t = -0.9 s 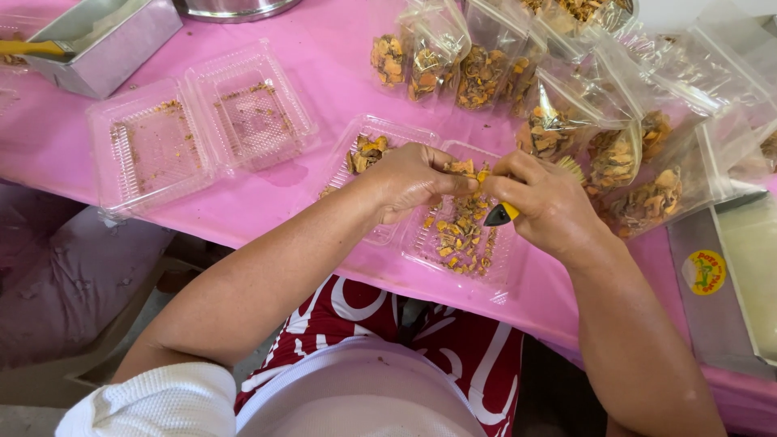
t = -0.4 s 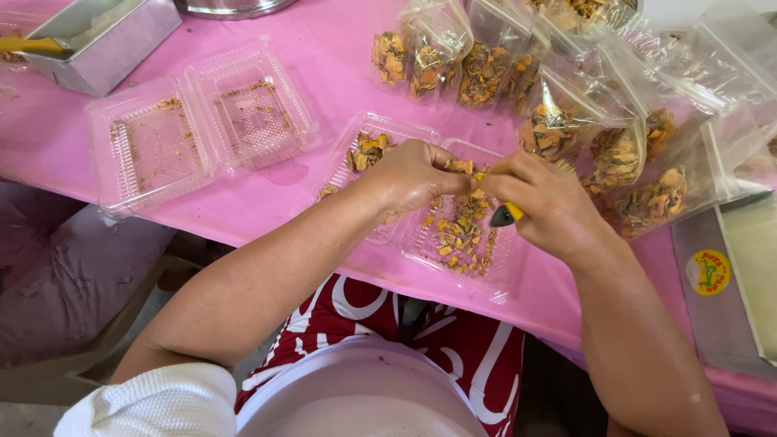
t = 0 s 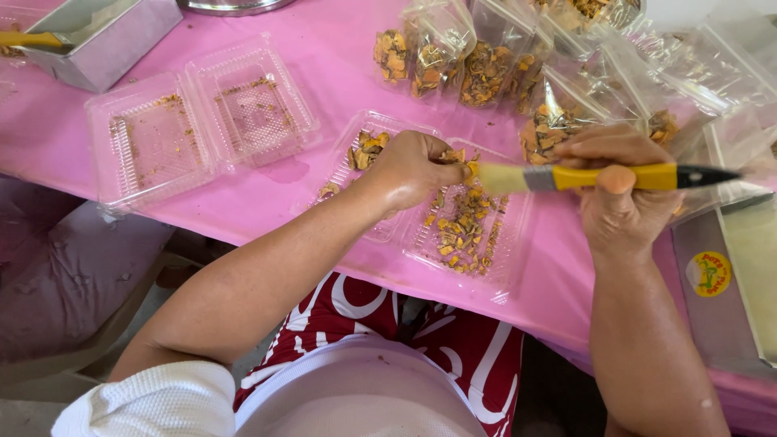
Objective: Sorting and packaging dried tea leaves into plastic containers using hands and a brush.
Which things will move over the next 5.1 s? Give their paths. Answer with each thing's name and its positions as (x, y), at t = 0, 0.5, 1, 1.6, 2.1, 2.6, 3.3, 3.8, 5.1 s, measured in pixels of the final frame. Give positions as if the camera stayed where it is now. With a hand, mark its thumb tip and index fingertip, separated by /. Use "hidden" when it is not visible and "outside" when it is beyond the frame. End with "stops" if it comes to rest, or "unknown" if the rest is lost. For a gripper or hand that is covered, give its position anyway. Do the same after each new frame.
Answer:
yellow-handled paintbrush: (595, 177) (565, 182) (590, 173) (576, 167) (579, 165) (579, 166) (583, 167) (571, 175) (593, 154)
dried orange-brown tea piece: hidden hidden hidden hidden hidden hidden hidden (477, 207) (474, 156)
left hand: (465, 176)/(445, 186) (456, 174)/(445, 182) (472, 184)/(469, 182) (343, 160)/(380, 174) (457, 221)/(445, 227) (445, 230)/(462, 238) (471, 201)/(487, 207) (470, 200)/(481, 172) (469, 159)/(472, 140)
right hand: (612, 185)/(584, 158) (540, 166)/(533, 180) (590, 170)/(570, 168) (542, 142)/(543, 151) (544, 140)/(545, 149) (542, 143)/(547, 154) (551, 141)/(549, 154) (549, 146)/(543, 160) (601, 125)/(576, 141)

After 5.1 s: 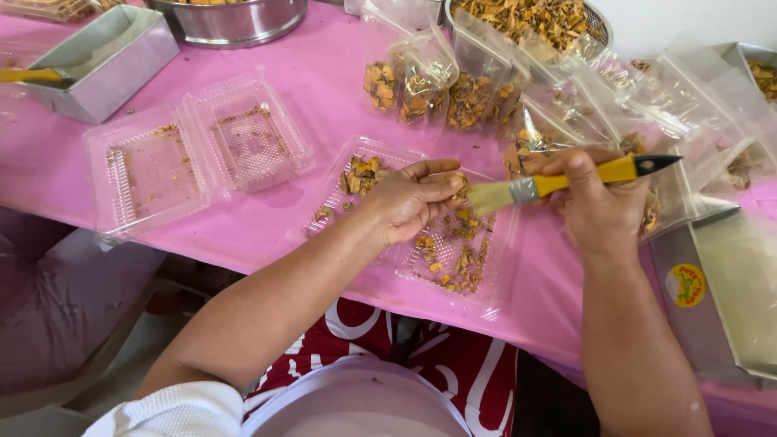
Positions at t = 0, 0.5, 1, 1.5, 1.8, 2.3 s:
yellow-handled paintbrush: (568, 182) (565, 179) (587, 166) (567, 178) (581, 177) (569, 178)
dried orange-brown tea piece: (460, 183) (463, 185) (467, 184) (464, 175) (463, 199) hidden
left hand: (455, 186)/(458, 168) (461, 189)/(462, 175) (461, 185)/(462, 171) (458, 178)/(452, 160) (460, 202)/(459, 138) (399, 173)/(422, 158)
right hand: (573, 157)/(552, 170) (571, 148)/(546, 170) (612, 138)/(581, 154) (566, 144)/(575, 163) (569, 140)/(567, 154) (545, 146)/(550, 173)

